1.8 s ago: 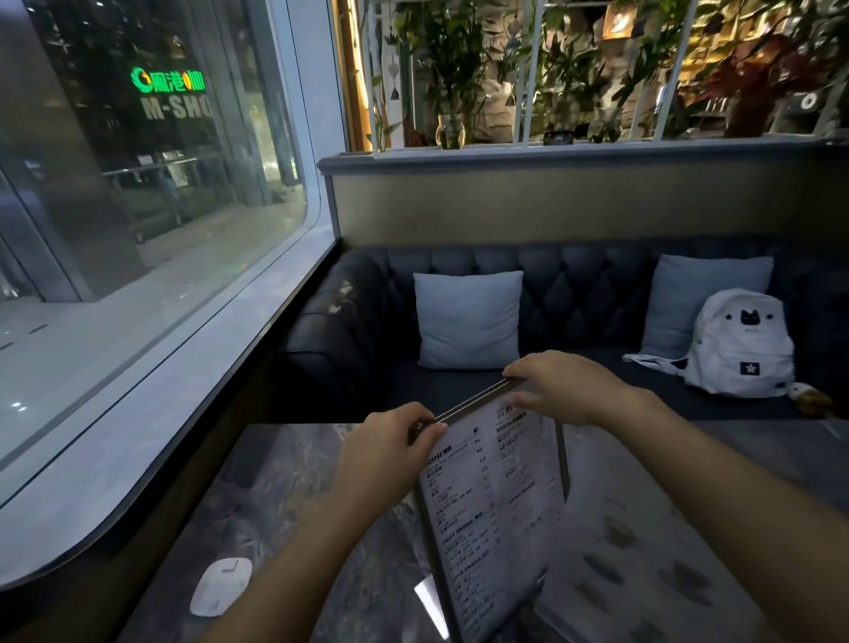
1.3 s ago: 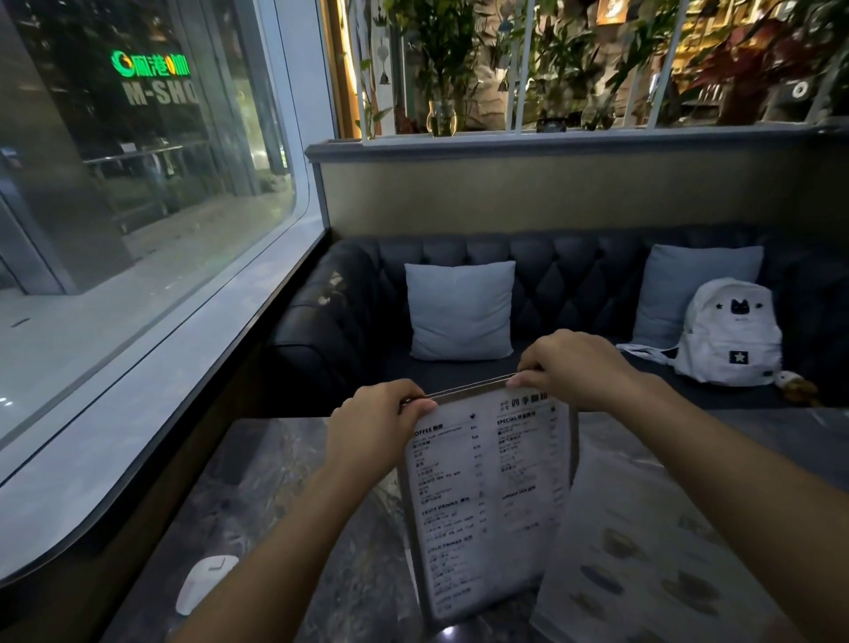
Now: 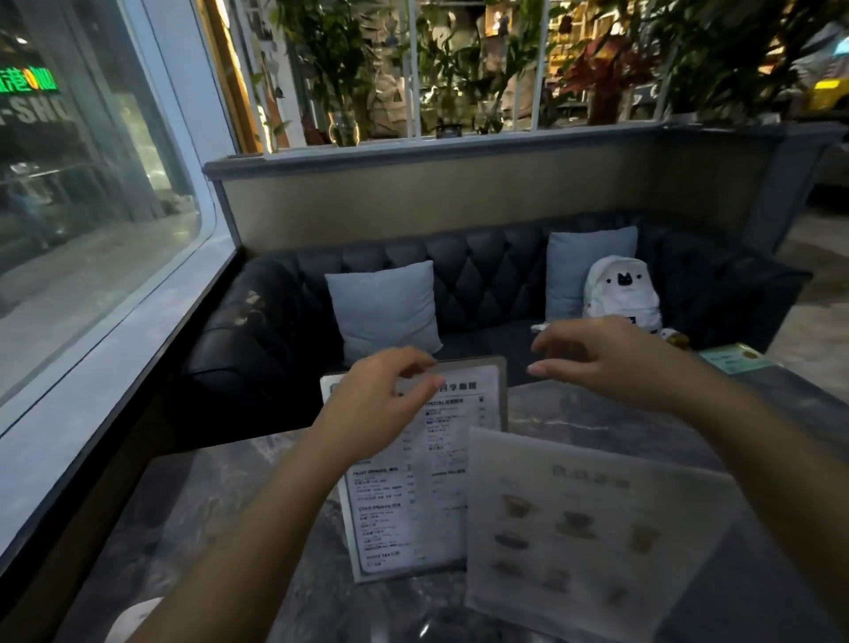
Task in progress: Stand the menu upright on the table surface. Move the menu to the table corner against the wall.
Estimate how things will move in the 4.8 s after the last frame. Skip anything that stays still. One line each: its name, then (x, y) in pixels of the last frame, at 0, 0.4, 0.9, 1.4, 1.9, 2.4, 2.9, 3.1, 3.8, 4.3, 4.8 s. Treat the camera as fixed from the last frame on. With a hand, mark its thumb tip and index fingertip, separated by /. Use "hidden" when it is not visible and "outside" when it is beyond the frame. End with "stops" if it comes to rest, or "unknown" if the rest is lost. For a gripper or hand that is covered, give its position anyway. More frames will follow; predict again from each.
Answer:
gray-framed coffee text menu: (422, 475) (422, 475) (422, 475) (422, 475) (422, 475) (422, 475) (422, 475) (422, 475) (426, 453) (424, 433) (354, 331)
acrylic drink picture menu stand: (581, 541) (581, 541) (582, 550) (582, 558) (583, 561) (591, 535) stops
left hand: (444, 373)/(439, 358) (517, 424)/(512, 403) (500, 437)/(516, 445) (510, 476)/(530, 486) (509, 477)/(530, 481) (458, 451)/(471, 449) (319, 397)/(321, 388) (324, 412)/(314, 394) (344, 443)/(353, 433) (340, 426)/(348, 422) (239, 329)/(253, 325)
right hand: (525, 366)/(525, 354) (655, 469)/(646, 437) (692, 472)/(693, 475) (677, 446)/(673, 442) (681, 452)/(681, 448) (673, 425)/(669, 413) (529, 383)/(539, 373) (519, 382)/(520, 370) (499, 410)/(484, 403) (500, 385)/(492, 380) (451, 258)/(451, 261)

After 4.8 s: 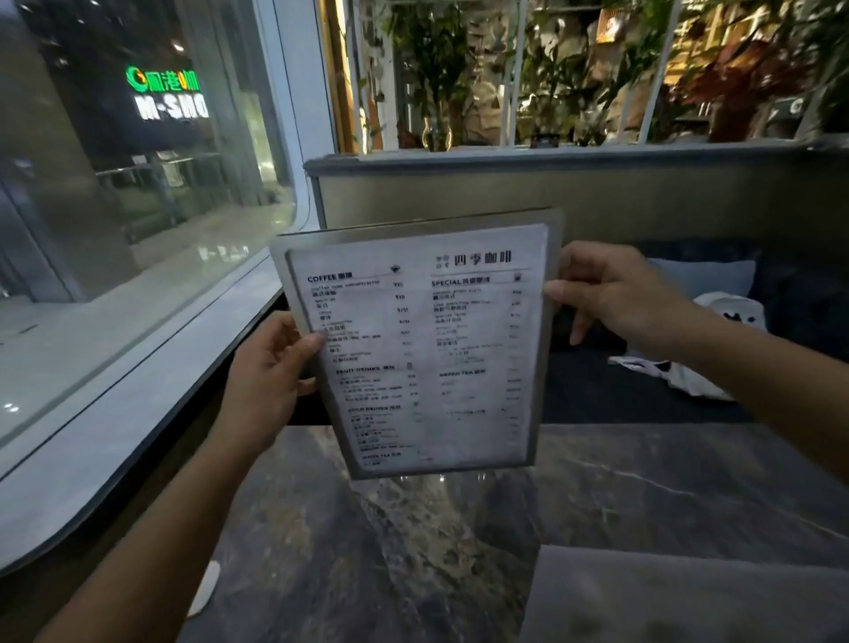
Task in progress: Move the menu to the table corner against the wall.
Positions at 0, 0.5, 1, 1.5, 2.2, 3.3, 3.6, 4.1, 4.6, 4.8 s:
gray-framed coffee text menu: (427, 351) (161, 401) outside outside outside outside outside outside outside outside
left hand: (315, 328)/(328, 326) outside outside outside outside outside outside outside outside outside
right hand: (542, 283)/(540, 285) (347, 254)/(345, 270) (148, 475)/(144, 473) outside outside outside outside outside outside outside

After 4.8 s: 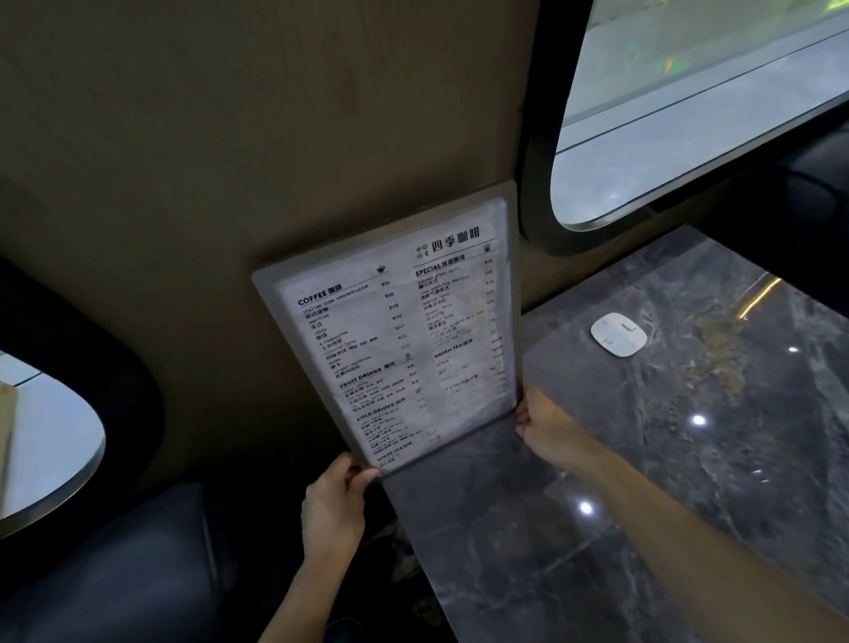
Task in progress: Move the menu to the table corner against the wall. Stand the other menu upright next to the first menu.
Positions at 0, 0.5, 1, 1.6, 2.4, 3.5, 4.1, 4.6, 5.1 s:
gray-framed coffee text menu: (405, 339) (395, 328) (394, 324) (378, 325) stops
acrylic drink picture menu stand: hidden hidden hidden outside outside outside (653, 308) (593, 264) (568, 275)
left hand: (369, 467)/(366, 470) (367, 458)/(365, 457) (367, 451)/(361, 477) (592, 511)/(572, 478) outside outside (609, 309)/(618, 329) (551, 236)/(554, 257) (548, 253)/(559, 261)
right hand: (518, 425)/(506, 401) (507, 414)/(496, 379) (498, 415)/(505, 374) (655, 545)/(695, 498) outside outside (819, 346)/(809, 361) (680, 264)/(686, 274) (647, 239)/(639, 253)

